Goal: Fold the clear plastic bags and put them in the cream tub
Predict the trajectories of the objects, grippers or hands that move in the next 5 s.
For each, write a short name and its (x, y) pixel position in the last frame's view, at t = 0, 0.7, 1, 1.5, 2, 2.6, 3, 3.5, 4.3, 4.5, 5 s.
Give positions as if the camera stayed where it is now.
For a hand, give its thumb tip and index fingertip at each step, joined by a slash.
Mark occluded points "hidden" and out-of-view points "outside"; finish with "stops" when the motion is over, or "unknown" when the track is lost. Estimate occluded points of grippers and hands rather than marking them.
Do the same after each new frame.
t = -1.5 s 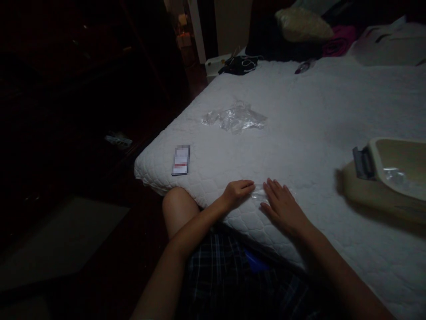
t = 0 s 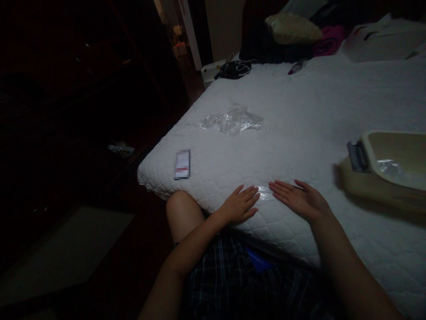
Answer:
clear plastic bag: (264, 192) (271, 191) (272, 190) (267, 191) (270, 185) (268, 193) (268, 193) (269, 191) (271, 182) (271, 182) (267, 183)
left hand: (257, 211)/(260, 196) (257, 211)/(260, 195) (257, 211)/(260, 195) (257, 211)/(259, 193) (259, 211)/(259, 194) (259, 196)/(264, 192) (261, 195)/(263, 190) (261, 194)/(263, 191) (264, 183)/(260, 190) stops
right hand: (295, 182)/(271, 181) (313, 183)/(290, 182) (311, 182)/(293, 182) (271, 200)/(271, 183) (279, 198)/(274, 186) (277, 199)/(270, 196) (275, 199)/(270, 192) (276, 197)/(272, 194) (275, 187)/(280, 181) (274, 186)/(280, 182) (275, 174)/(270, 174)

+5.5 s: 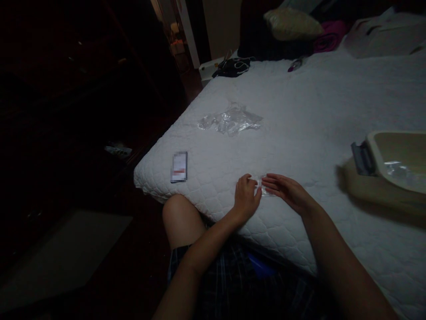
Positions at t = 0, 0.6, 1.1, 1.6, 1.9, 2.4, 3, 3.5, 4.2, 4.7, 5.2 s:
clear plastic bag: (263, 186) (266, 187) (270, 188) (269, 187) (271, 189) (272, 189) (274, 191) (308, 189) outside outside outside
left hand: (260, 188)/(259, 186) (265, 192)/(264, 189) (265, 192)/(264, 190) (264, 192)/(265, 189) (263, 199)/(267, 183) (266, 191)/(263, 195) (268, 195)/(266, 197) (267, 194)/(266, 199) stops
right hand: (276, 176)/(267, 176) (280, 179)/(277, 176) (285, 182)/(286, 179) (278, 201)/(271, 191) (282, 197)/(279, 191) (286, 192)/(286, 187) (280, 192)/(281, 191) (319, 185)/(317, 185) outside outside outside

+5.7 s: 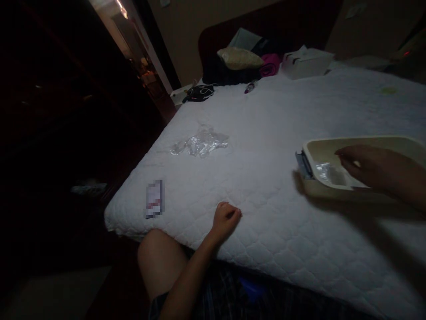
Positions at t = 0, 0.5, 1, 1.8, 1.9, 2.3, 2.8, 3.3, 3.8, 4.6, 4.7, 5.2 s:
clear plastic bag: hidden hidden hidden hidden hidden (201, 151) (222, 164) (228, 179) (239, 202) (238, 221) (237, 220) (228, 208)
clear plastic bag: hidden hidden hidden hidden hidden hidden (212, 157) (221, 165) stops
left hand: (239, 210)/(240, 216) (240, 210)/(242, 216) (241, 210)/(242, 216) (242, 211)/(244, 215) (242, 211)/(243, 216) (242, 215)/(242, 218) (243, 211)/(245, 215) (227, 204)/(221, 196) (233, 209)/(233, 202) (232, 217)/(232, 208) (231, 215)/(231, 213) (220, 202)/(222, 206)
right hand: (325, 164)/(322, 159) (279, 173)/(285, 176) (282, 171)/(289, 174) (212, 173)/(211, 169) (207, 168)/(206, 164) (208, 164)/(204, 159) (223, 169)/(224, 169) (241, 177)/(242, 179) (238, 197)/(242, 197) (242, 188)/(245, 191) (242, 187)/(244, 190) (234, 196)/(234, 193)

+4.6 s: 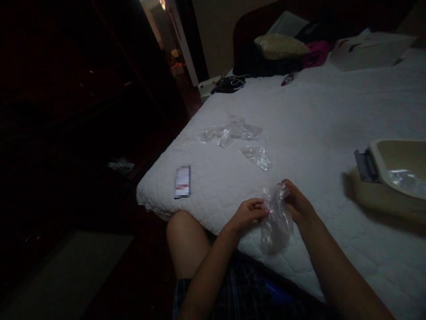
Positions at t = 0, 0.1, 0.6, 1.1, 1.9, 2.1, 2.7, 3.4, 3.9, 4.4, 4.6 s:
clear plastic bag: (276, 218) (274, 216) (263, 203) (264, 200) (261, 195) (260, 194) (260, 198) (265, 224) (270, 223) (273, 212) (281, 209)
left hand: (270, 212)/(267, 204) (269, 210)/(266, 208) (255, 194)/(255, 200) (245, 190)/(242, 196) (232, 189)/(228, 184) (222, 184)/(224, 178) (237, 191)/(237, 190) (244, 199)/(246, 205) (247, 204)/(252, 218) (251, 208)/(248, 207) (257, 206)/(253, 207)
right hand: (283, 183)/(284, 188) (283, 182)/(284, 187) (272, 191)/(269, 188) (275, 188)/(278, 187) (277, 186)/(278, 185) (276, 185)/(277, 183) (278, 183)/(278, 182) (286, 193)/(264, 202) (268, 193)/(268, 198) (285, 188)/(286, 191) (296, 180)/(298, 186)

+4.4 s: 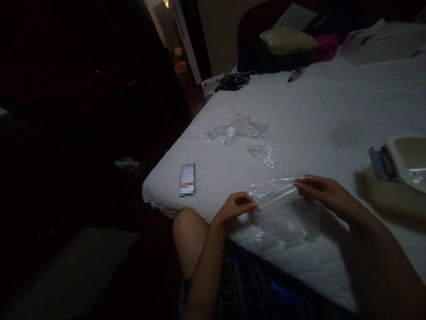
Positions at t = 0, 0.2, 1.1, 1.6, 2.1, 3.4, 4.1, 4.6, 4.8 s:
clear plastic bag: (282, 212) (291, 208) (292, 216) (287, 211) (285, 213) (293, 212) (295, 207) (295, 203) (295, 201)
left hand: (259, 207)/(255, 206) (265, 205)/(261, 206) (256, 193)/(253, 199) (255, 198)/(251, 204) (254, 198)/(251, 204) (254, 205)/(252, 204) (249, 201)/(257, 196) (257, 204)/(259, 203) (259, 202)/(259, 203)
right hand: (295, 186)/(296, 190) (308, 178)/(310, 185) (283, 176)/(287, 176) (298, 172)/(298, 175) (312, 208)/(317, 209) (330, 194)/(335, 193) (268, 217)/(261, 213) (273, 212)/(270, 209) (274, 209)/(273, 200)

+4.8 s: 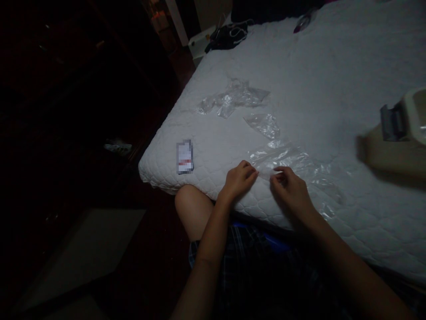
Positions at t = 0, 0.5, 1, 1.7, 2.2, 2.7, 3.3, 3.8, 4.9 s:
clear plastic bag: (294, 169) (293, 165) (292, 162) (291, 169) (288, 166) (288, 166) (287, 166) (287, 165) (282, 161)
left hand: (258, 173)/(258, 173) (261, 172)/(257, 171) (265, 176)/(263, 176) (271, 186)/(271, 183) (277, 187)/(272, 185) (277, 189)/(271, 185) (277, 186)/(273, 184) (278, 186)/(273, 185) (273, 180)/(272, 175)
right hand: (273, 178)/(273, 170) (273, 170)/(269, 169) (276, 170)/(272, 167) (290, 189)/(282, 185) (294, 192)/(283, 184) (288, 193)/(283, 186) (291, 181)/(287, 175) (291, 186)/(290, 188) (291, 172)/(287, 170)

